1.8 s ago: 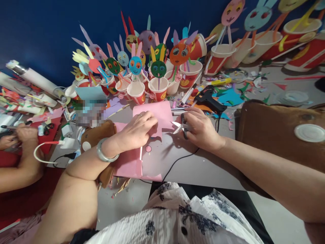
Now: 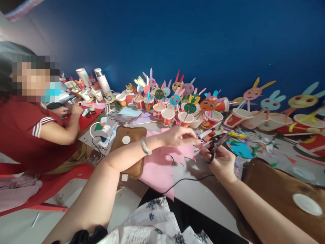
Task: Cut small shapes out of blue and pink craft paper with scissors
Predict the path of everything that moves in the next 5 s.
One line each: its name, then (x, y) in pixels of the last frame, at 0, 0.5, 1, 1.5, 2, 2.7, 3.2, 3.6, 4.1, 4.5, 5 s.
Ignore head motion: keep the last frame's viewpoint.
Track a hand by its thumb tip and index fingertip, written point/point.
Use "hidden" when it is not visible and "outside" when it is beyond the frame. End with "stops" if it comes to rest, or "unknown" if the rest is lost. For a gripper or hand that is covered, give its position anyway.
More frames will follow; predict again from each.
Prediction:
black-handled scissors: (214, 147) (206, 151) (205, 148) (208, 146) (210, 148) (217, 146) (199, 150) (196, 151) stops
small pink paper piece: (200, 144) (200, 144) (198, 148) (195, 147) (196, 149) (197, 149) (192, 137) (192, 138) (192, 141) (189, 135) (189, 136)
left hand: (198, 141)/(194, 142) (146, 130)/(140, 130) (172, 131)/(170, 131) (188, 142)/(193, 145) (198, 149)/(192, 151) (200, 150)/(191, 151) (194, 138)/(188, 139) (194, 139)/(188, 140) (193, 140)/(187, 140) (190, 135)/(188, 135) (190, 136)/(187, 137)
right hand: (202, 148)/(205, 151) (199, 149)/(200, 153) (197, 149)/(197, 150) (194, 149)/(197, 150) (196, 150)/(197, 152) (198, 147)/(200, 153) (190, 156)/(192, 159) (189, 157)/(191, 161) (190, 161)/(186, 161) (189, 157)/(191, 153) (188, 160)/(194, 158)

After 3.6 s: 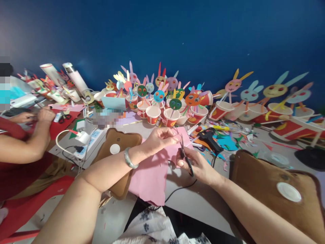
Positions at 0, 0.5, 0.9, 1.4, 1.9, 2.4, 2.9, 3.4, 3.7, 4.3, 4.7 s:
right hand: (176, 161)/(179, 163) (177, 166)/(174, 164) (176, 161)/(178, 154) (175, 165)/(182, 160) (180, 164)/(179, 161) (183, 165)/(179, 163) stops

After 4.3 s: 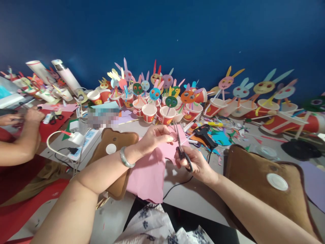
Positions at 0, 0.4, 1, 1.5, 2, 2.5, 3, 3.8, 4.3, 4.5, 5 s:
small pink paper piece: (174, 136) (174, 135) (174, 135) (172, 135) (172, 134) (171, 134) (171, 134) (172, 133) (173, 133) (172, 132) (173, 130)
left hand: (174, 137)/(169, 140) (174, 137)/(168, 139) (173, 136)/(167, 138) (173, 135)/(167, 137) (174, 134)/(169, 136) (172, 133)/(166, 134) (172, 133)/(166, 134) (173, 132)/(165, 132) (173, 133)/(170, 131) (173, 132)/(170, 130) (174, 132)/(169, 127)

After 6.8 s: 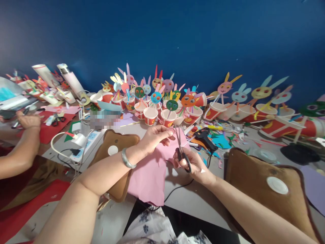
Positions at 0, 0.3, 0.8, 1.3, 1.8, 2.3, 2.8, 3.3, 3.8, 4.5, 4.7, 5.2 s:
left hand: (176, 131)/(170, 134) (177, 132)/(171, 136) (177, 136)/(173, 138) (176, 135)/(175, 139) (177, 136)/(175, 141) (177, 136)/(175, 140) (176, 136)/(174, 139) stops

